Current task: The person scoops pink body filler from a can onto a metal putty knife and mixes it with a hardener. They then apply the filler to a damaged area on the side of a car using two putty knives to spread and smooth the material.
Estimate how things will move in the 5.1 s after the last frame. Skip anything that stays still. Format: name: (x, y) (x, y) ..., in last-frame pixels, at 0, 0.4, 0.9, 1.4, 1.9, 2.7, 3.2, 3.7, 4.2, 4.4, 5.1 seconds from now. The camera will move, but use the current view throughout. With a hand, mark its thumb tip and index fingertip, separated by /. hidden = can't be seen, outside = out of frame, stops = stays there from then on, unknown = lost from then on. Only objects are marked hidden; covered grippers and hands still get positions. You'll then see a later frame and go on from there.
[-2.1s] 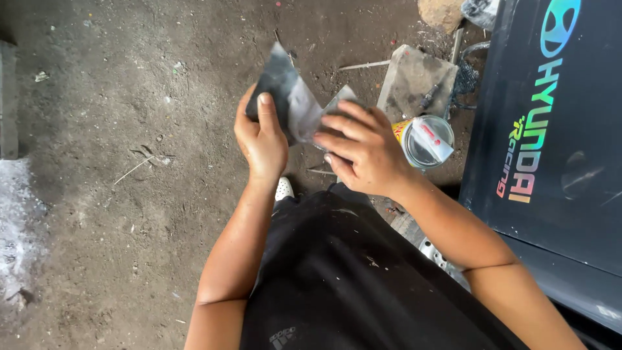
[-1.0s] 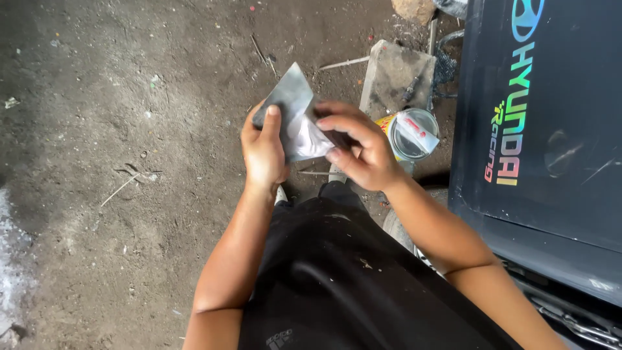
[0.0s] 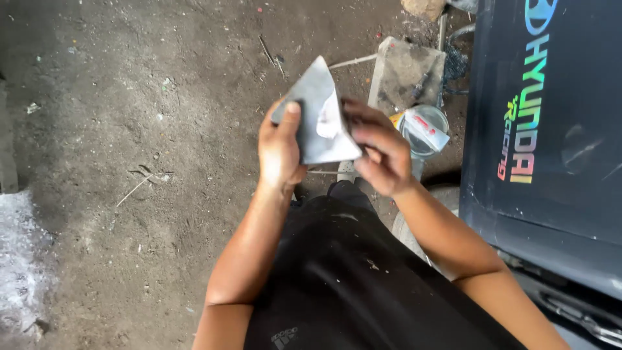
wide metal putty knife loaded with pink filler: (317, 117) (305, 104) (311, 109) (307, 102) (336, 100) (310, 102) (317, 96) (327, 108) (346, 109) (344, 97) (318, 103)
smaller metal putty knife spreader: (350, 126) (355, 119) (356, 112) (345, 112) (371, 91) (375, 111) (363, 111) (368, 114) (385, 104) (364, 121) (378, 109)
left hand: (291, 104)/(297, 94) (290, 101)/(290, 92) (296, 106)/(296, 96) (292, 101)/(294, 92) (313, 108)/(310, 90) (281, 90)/(289, 87) (303, 96)/(303, 85) (312, 101)/(313, 91) (333, 120)/(332, 104) (328, 113)/(330, 93) (297, 95)/(299, 86)
right hand: (354, 166)/(348, 147) (342, 159)/(335, 137) (345, 156)/(336, 139) (345, 152)/(334, 135) (367, 131)/(367, 100) (369, 142)/(363, 122) (357, 151)/(348, 133) (362, 156)/(352, 134) (377, 137)/(379, 108) (351, 164)/(342, 148) (380, 142)/(379, 118)

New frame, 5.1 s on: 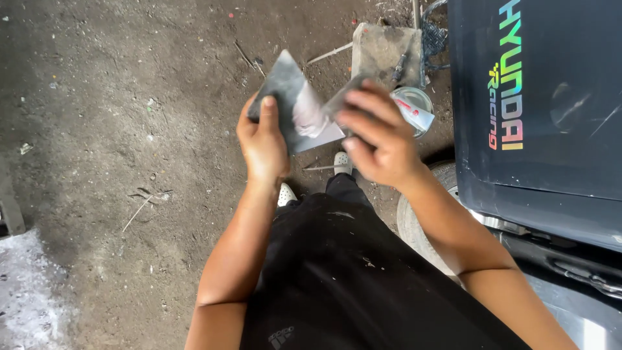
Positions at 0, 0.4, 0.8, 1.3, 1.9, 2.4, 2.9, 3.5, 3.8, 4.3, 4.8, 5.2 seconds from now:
wide metal putty knife loaded with pink filler: (292, 105) (297, 101) (300, 104) (301, 112) (305, 99) (295, 109) (293, 105) (309, 116) (295, 112) (314, 109) (298, 111) (298, 106)
smaller metal putty knife spreader: (346, 103) (342, 113) (342, 110) (342, 129) (333, 125) (362, 110) (334, 115) (338, 129) (352, 128) (331, 130) (366, 112) (343, 114)
left hand: (269, 100)/(270, 91) (284, 105)/(282, 95) (284, 103)/(286, 95) (274, 105)/(282, 97) (289, 112)/(287, 93) (267, 100)/(276, 98) (280, 110)/(277, 97) (287, 109)/(293, 96) (267, 106)/(276, 93) (299, 121)/(297, 102) (269, 103)/(278, 96) (283, 108)/(282, 96)
right hand: (355, 136)/(349, 112) (341, 150)/(328, 135) (336, 154)/(324, 137) (348, 150)/(338, 124) (328, 164)/(316, 152) (365, 140)/(355, 122) (337, 158)/(322, 144) (342, 156)/(330, 129) (350, 157)/(336, 137) (335, 168)/(322, 157) (367, 139)/(359, 120) (338, 158)/(325, 143)

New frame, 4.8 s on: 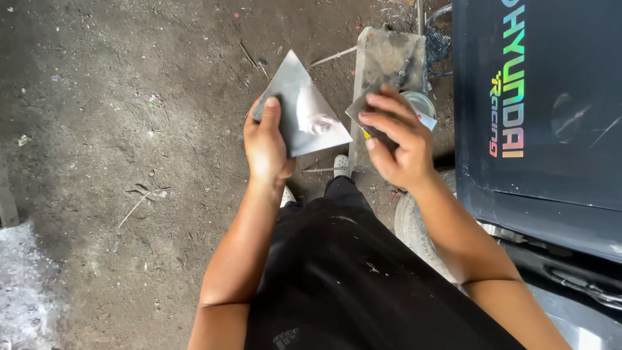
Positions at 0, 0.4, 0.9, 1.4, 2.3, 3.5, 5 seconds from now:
wide metal putty knife loaded with pink filler: (299, 109) (299, 103) (303, 106) (320, 110) (299, 103) (288, 96) outside
smaller metal putty knife spreader: (367, 111) (345, 112) (338, 118) (372, 105) (346, 106) (340, 108) outside
left hand: (270, 99)/(279, 92) (284, 105)/(283, 93) (288, 107)/(289, 95) (301, 115)/(299, 101) (276, 97)/(281, 88) (260, 87)/(273, 81) outside
right hand: (368, 138)/(360, 119) (338, 157)/(326, 141) (342, 156)/(331, 138) (369, 134)/(366, 102) (350, 139)/(341, 115) (349, 134)/(336, 107) outside

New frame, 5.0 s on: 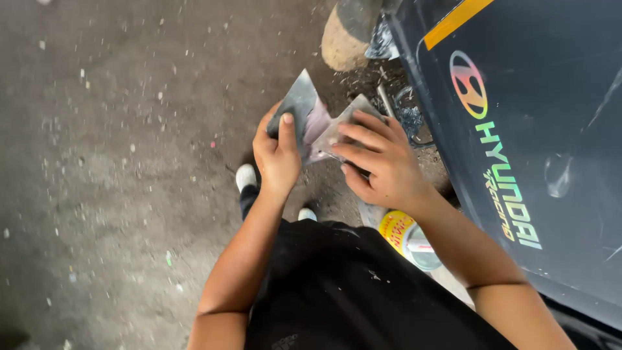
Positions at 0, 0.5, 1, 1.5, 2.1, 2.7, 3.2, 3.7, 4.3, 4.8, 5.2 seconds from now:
wide metal putty knife loaded with pink filler: (302, 113) (289, 32) (316, 20) (323, 6) (331, 19) (336, 26) (325, 30) outside (282, 2) outside outside
smaller metal putty knife spreader: (346, 128) (311, 43) (356, 8) (352, 31) (375, 44) (361, 38) (378, 50) (328, 52) (315, 34) (278, 20) (273, 15)
left hand: (287, 116)/(285, 104) (274, 25)/(279, 19) (299, 22)/(305, 9) (310, 2)/outside (318, 13)/(323, 6) (324, 22)/(328, 17) (306, 10)/(315, 4) outside outside outside outside
right hand: (344, 166)/(332, 149) (309, 93)/(299, 60) (345, 52)/(355, 6) (339, 79)/(329, 47) (355, 90)/(349, 58) (347, 84)/(343, 48) (365, 83)/(364, 43) (325, 92)/(307, 64) (298, 80)/(287, 45) (264, 66)/(255, 28) (274, 44)/(262, 7)

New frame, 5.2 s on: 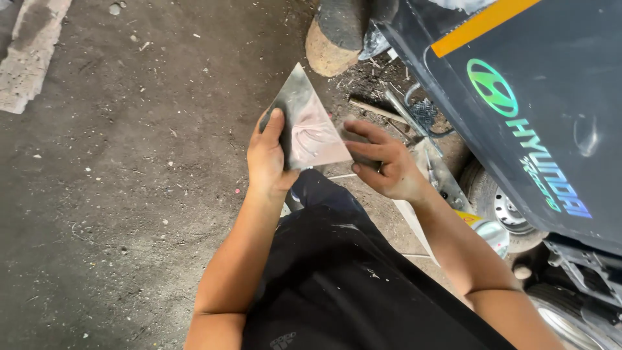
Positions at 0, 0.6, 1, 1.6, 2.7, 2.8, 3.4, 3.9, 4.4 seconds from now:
wide metal putty knife loaded with pink filler: (304, 122) outside outside outside outside outside outside outside outside
smaller metal putty knife spreader: (356, 146) outside outside outside outside outside outside outside outside
left hand: (276, 110)/(288, 102) outside outside outside outside outside outside outside outside
right hand: (362, 171)/(344, 143) (365, 41)/(342, 20) outside outside outside outside outside unknown

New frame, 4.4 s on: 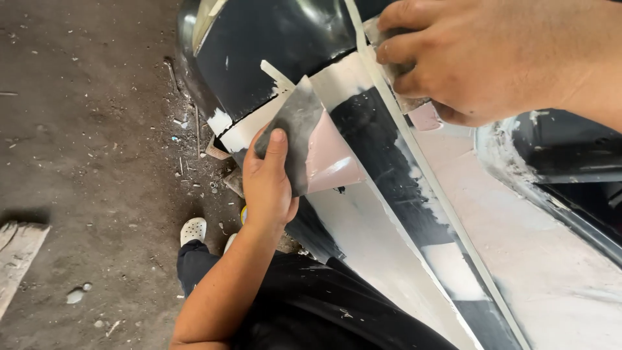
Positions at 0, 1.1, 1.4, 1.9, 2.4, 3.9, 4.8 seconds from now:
wide metal putty knife loaded with pink filler: (309, 142) (305, 142) (312, 145) (318, 149) (313, 154) (349, 192) (299, 212)
smaller metal putty knife spreader: (398, 63) (420, 47) (392, 65) (405, 86) (438, 80) (444, 190) (434, 137)
left hand: (276, 131)/(286, 118) (272, 133)/(283, 120) (278, 134)/(288, 120) (285, 138)/(295, 126) (282, 144)/(292, 130) (325, 203)/(327, 176) (283, 235)/(279, 209)
right hand: (441, 110)/(411, 87) (467, 81)/(438, 66) (435, 108)/(404, 87) (447, 123)/(416, 105) (485, 120)/(444, 90) (452, 235)/(429, 211) (482, 175)/(446, 151)

